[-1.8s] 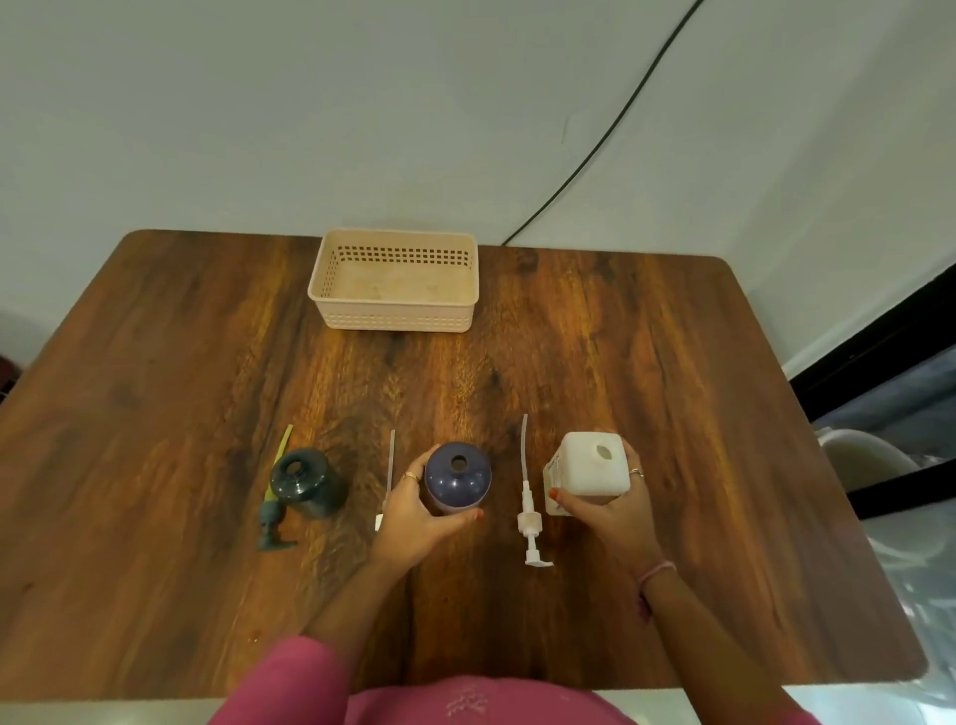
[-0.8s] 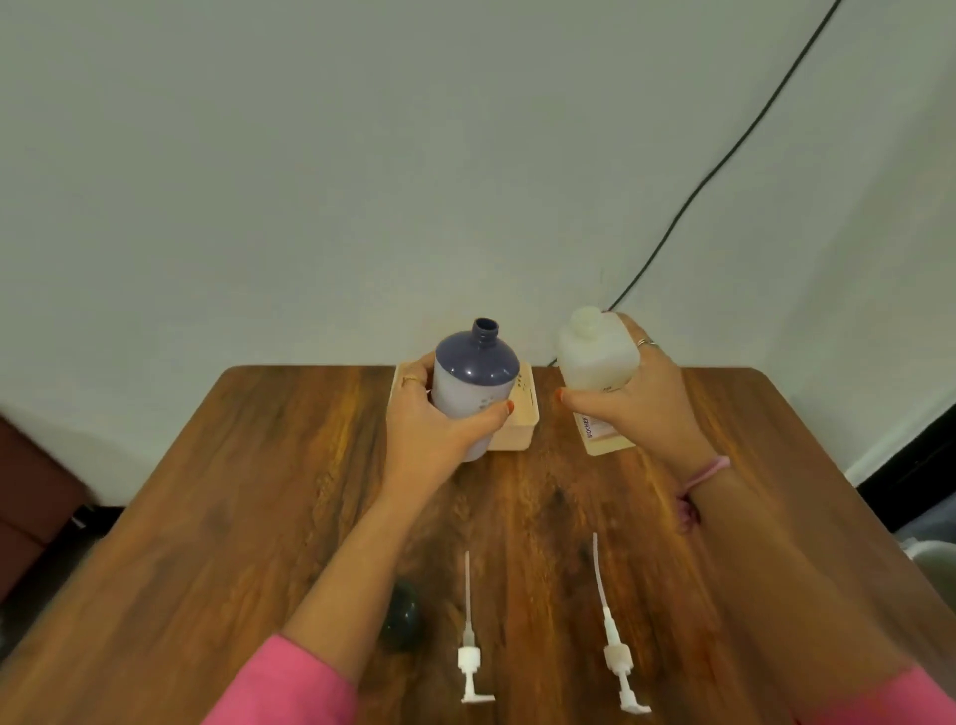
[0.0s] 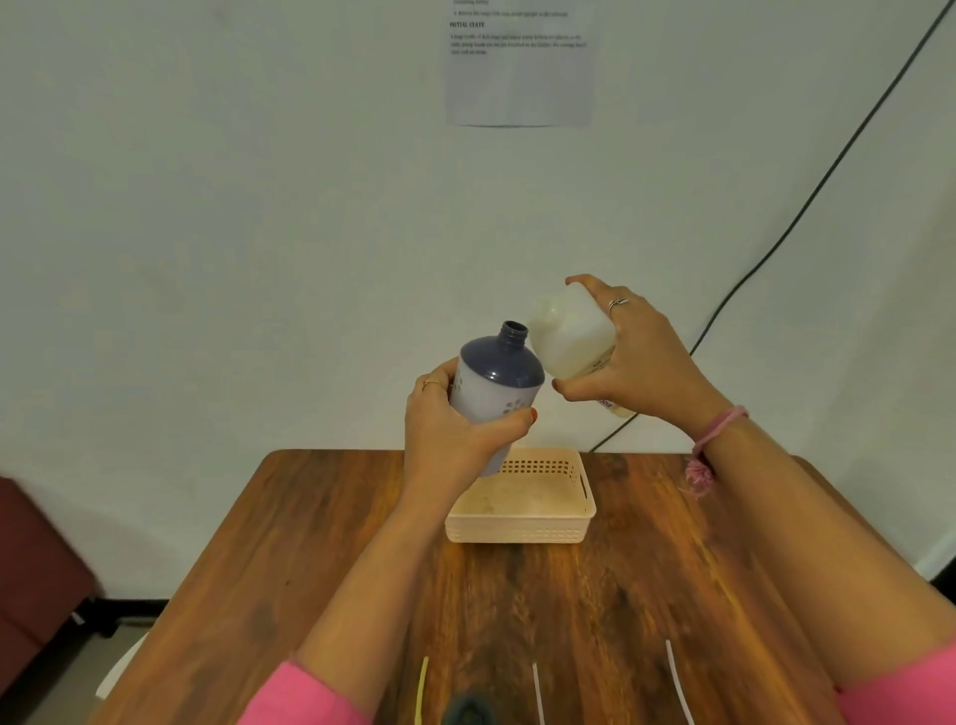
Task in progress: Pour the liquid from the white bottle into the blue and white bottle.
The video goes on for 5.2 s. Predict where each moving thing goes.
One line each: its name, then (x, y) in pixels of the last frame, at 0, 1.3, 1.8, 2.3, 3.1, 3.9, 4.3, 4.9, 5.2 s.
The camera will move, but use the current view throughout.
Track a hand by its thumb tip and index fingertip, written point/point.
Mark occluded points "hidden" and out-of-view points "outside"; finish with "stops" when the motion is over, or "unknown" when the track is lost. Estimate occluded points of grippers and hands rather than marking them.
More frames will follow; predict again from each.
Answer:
white square bottle: (580, 341) (539, 323) stops
blue and white bottle: (494, 396) (455, 391) stops
left hand: (534, 411)/(479, 357) (497, 408)/(436, 354) stops
right hand: (555, 388)/(567, 283) (532, 374)/(522, 258) (533, 376)/(520, 262) stops

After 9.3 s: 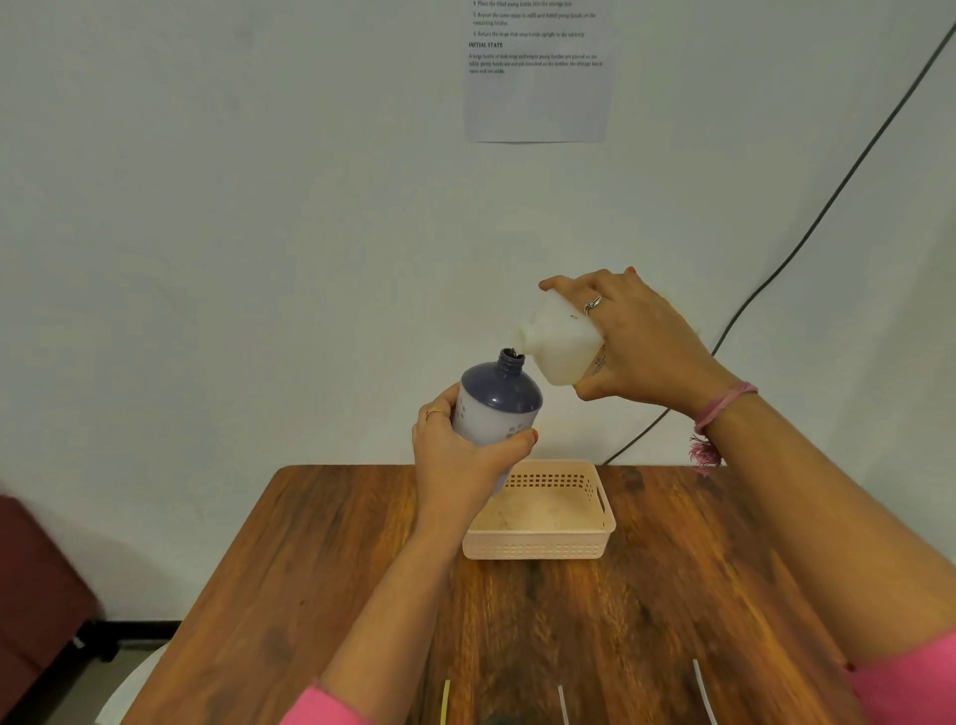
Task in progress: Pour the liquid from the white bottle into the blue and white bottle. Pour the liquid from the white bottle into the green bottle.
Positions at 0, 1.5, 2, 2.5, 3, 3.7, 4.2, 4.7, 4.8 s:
white square bottle: (571, 338) (597, 338) (670, 351) (745, 401) (808, 537) (815, 702) outside stops
blue and white bottle: (496, 416) (516, 416) (589, 425) (644, 458) (671, 563) (667, 712) outside stops
left hand: (538, 436)/(475, 384) (558, 435)/(491, 380) (629, 444)/(557, 389) (676, 475)/(611, 423) (696, 583)/(631, 519) outside/(626, 676) outside/(627, 712) outside/(567, 706) outside/(556, 701)
right hand: (577, 389)/(549, 282) (602, 388)/(575, 276) (667, 403)/(648, 289) (710, 440)/(728, 335) (769, 557)/(810, 479) outside/(816, 648) outside/(820, 683) stops

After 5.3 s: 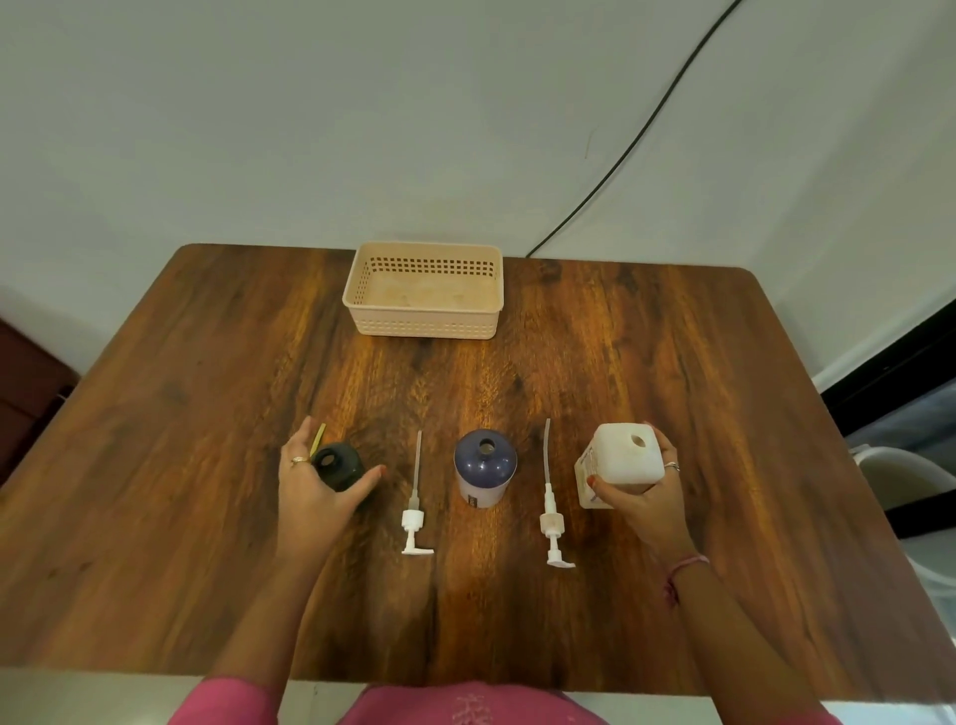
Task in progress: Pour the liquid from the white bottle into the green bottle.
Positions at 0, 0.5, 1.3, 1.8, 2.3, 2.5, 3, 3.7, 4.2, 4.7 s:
white square bottle: (620, 463) (619, 463) (602, 272) outside outside outside outside outside outside outside
green translucent bottle: (338, 468) (341, 473) (387, 266) (370, 107) (302, 19) (298, 24) (289, 23) (274, 21) (288, 33) (289, 36)
left hand: (381, 467)/(310, 418) (380, 483)/(314, 451) (434, 278)/(375, 210) (418, 99)/(343, 8) (340, 1)/outside (330, 1)/outside (318, 7)/outside (307, 7)/outside (314, 20)/outside (319, 23)/outside
right hand: (591, 486)/(638, 432) (590, 483)/(636, 435) (558, 291)/(620, 202) (458, 58)/outside outside outside outside outside outside outside

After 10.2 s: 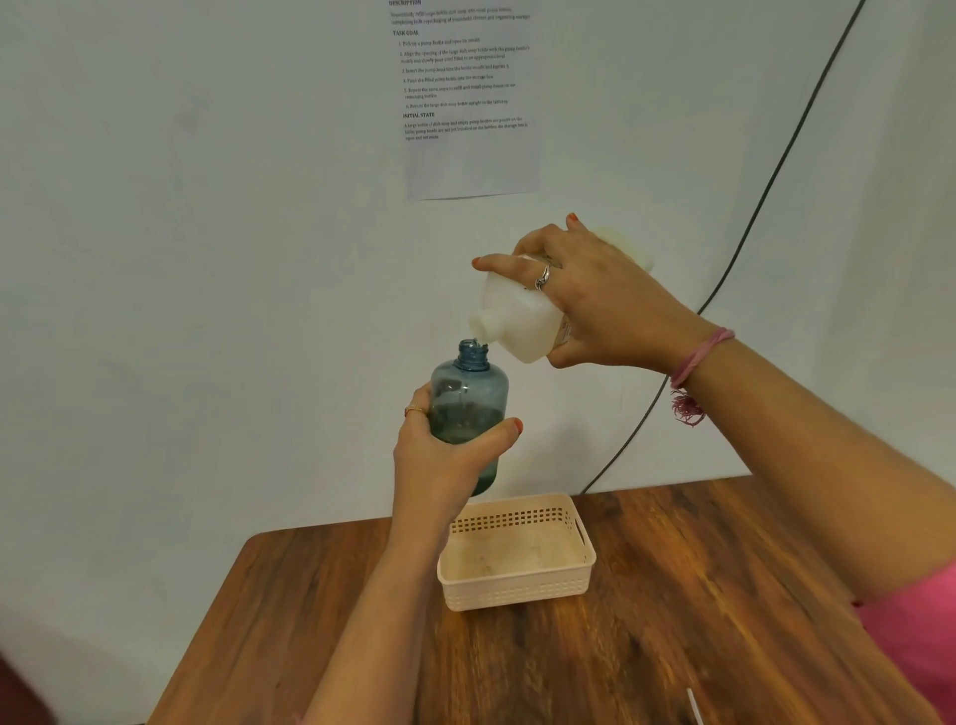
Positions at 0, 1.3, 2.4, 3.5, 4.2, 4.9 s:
white square bottle: (533, 303) (532, 303) (532, 301) (531, 298) (534, 316) (558, 378)
green translucent bottle: (468, 417) (466, 417) (467, 417) (465, 418) (466, 417) (470, 457)
left hand: (520, 418)/(452, 365) (516, 418)/(454, 369) (519, 419)/(459, 371) (519, 418)/(459, 370) (520, 418)/(463, 375) (529, 465)/(462, 416)
right hand: (547, 354)/(485, 254) (545, 349)/(481, 254) (546, 347)/(482, 251) (546, 341)/(479, 246) (541, 366)/(494, 256) (544, 432)/(544, 312)

